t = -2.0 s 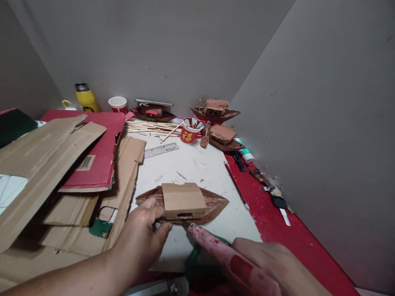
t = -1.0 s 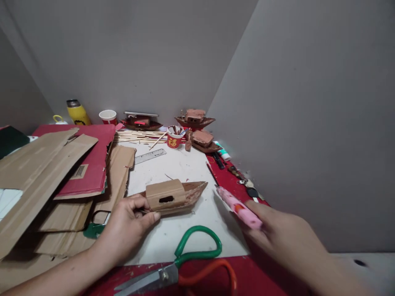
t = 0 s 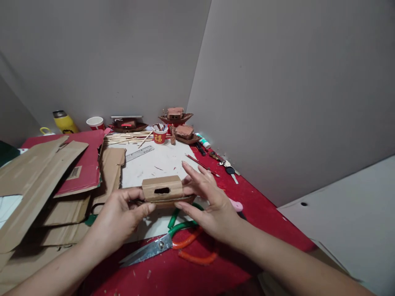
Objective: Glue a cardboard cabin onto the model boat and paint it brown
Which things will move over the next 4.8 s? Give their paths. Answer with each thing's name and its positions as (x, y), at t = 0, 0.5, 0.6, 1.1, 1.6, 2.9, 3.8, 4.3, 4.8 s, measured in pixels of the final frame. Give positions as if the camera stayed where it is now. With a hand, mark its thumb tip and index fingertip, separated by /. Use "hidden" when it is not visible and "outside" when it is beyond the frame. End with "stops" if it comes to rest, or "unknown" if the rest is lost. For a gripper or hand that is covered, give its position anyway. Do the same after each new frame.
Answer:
model boat with plain cardboard cabin: (163, 192) (163, 198) (163, 198) (163, 197) (164, 197) (160, 186) (118, 186) (139, 217) (152, 217)
left hand: (160, 205)/(160, 205) (159, 199)/(154, 211) (158, 197)/(153, 210) (158, 205)/(157, 214) (159, 213)/(158, 211) (149, 193)/(146, 189) (102, 163)/(130, 167) (128, 184)/(150, 189) (140, 192)/(149, 180)
right hand: (180, 200)/(183, 163) (179, 201)/(176, 166) (179, 202)/(173, 168) (179, 207)/(170, 179) (180, 206)/(169, 181) (173, 193)/(166, 168) (169, 172)/(161, 154) (169, 175)/(158, 163) (160, 189)/(164, 162)

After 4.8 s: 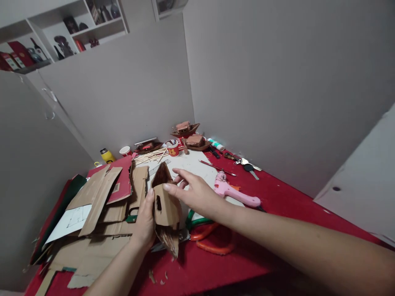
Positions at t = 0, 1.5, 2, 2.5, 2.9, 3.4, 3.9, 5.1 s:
model boat with plain cardboard cabin: (166, 208) (163, 227) (167, 231) (164, 230) (163, 221) (168, 206) (170, 176) (169, 188)
left hand: (155, 190)/(163, 185) (159, 196)/(171, 198) (164, 201)/(173, 206) (163, 199)/(174, 209) (151, 193)/(170, 200) (154, 194)/(179, 205) (145, 190)/(147, 182) (161, 200)/(147, 178)
right hand: (164, 185)/(171, 169) (162, 201)/(151, 194) (159, 215)/(155, 212) (162, 216)/(149, 205) (170, 177)/(168, 169) (171, 178)/(167, 180) (181, 168)/(179, 165) (186, 194)/(185, 166)

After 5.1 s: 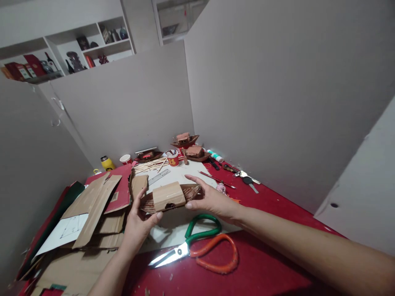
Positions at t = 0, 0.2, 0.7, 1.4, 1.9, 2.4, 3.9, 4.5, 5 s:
model boat with plain cardboard cabin: (169, 198) (171, 200) (176, 209) (174, 211) (174, 210) (175, 210) (178, 217) (181, 223) (173, 217)
left hand: (161, 210)/(147, 188) (162, 213)/(152, 191) (161, 226)/(151, 198) (167, 224)/(161, 195) (166, 223)/(165, 202) (166, 221)/(165, 201) (163, 211)/(170, 207) (159, 217)/(167, 220) (159, 215)/(166, 214)
right hand: (186, 206)/(185, 176) (189, 205)/(186, 177) (194, 206)/(186, 188) (183, 221)/(172, 200) (182, 218)/(173, 205) (183, 219)/(172, 202) (185, 206)/(182, 208) (187, 205)/(183, 206) (187, 213)/(187, 217)

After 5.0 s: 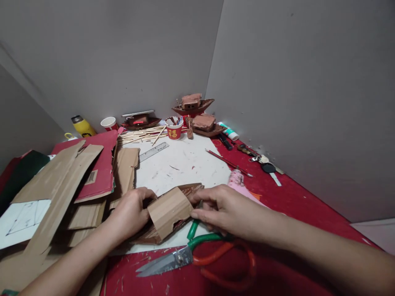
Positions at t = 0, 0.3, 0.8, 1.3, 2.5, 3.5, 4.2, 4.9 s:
model boat with plain cardboard cabin: (170, 214) (164, 219) (171, 203) (171, 204) (168, 204) (172, 191) (183, 201) (156, 237)
left hand: (150, 209)/(159, 206) (143, 210)/(151, 192) (154, 221)/(151, 219) (165, 217)/(157, 238) (162, 214)/(159, 230) (121, 205)/(125, 211) (153, 174)/(177, 168) (146, 191)/(174, 204)
right hand: (192, 214)/(189, 216) (186, 229)/(181, 232) (188, 212)/(199, 222) (188, 211)/(198, 223) (186, 218)/(178, 218) (193, 203)/(176, 190) (201, 260)/(186, 249) (224, 215)/(209, 189)

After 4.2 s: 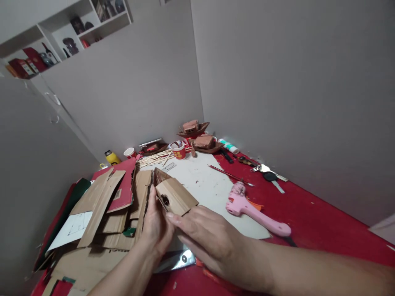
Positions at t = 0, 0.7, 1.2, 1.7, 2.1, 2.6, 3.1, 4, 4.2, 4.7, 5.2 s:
model boat with plain cardboard cabin: (175, 200) (161, 229) (167, 232) (189, 239) (193, 240) (195, 244) (197, 247) (200, 256) (199, 253) (165, 237) (156, 221)
left hand: (156, 184)/(175, 181) (154, 196)/(174, 207) (159, 198)/(176, 203) unknown
right hand: (186, 237)/(167, 218) (193, 204)/(186, 189) (196, 197)/(188, 189) (189, 214)/(184, 219) (192, 218)/(192, 230) (192, 220)/(193, 232) (192, 222)/(198, 236) (183, 220)/(187, 232) (186, 211)/(184, 220) (188, 199)/(182, 185) (188, 216)/(180, 195)

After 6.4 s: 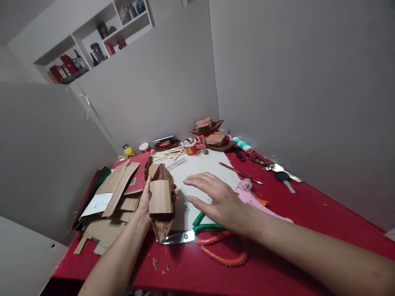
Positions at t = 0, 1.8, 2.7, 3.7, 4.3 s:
model boat with plain cardboard cabin: (162, 200) (169, 212) (177, 219) (172, 215) (178, 217)
left hand: (152, 177)/(172, 183) (164, 183)/(179, 191) (170, 186)/(187, 193) (167, 185)/(180, 192) (169, 189)/(179, 199)
right hand: (189, 195)/(182, 186) (204, 219)/(193, 212) (184, 203)/(191, 179) (188, 202)/(185, 200) (191, 206)/(190, 211)

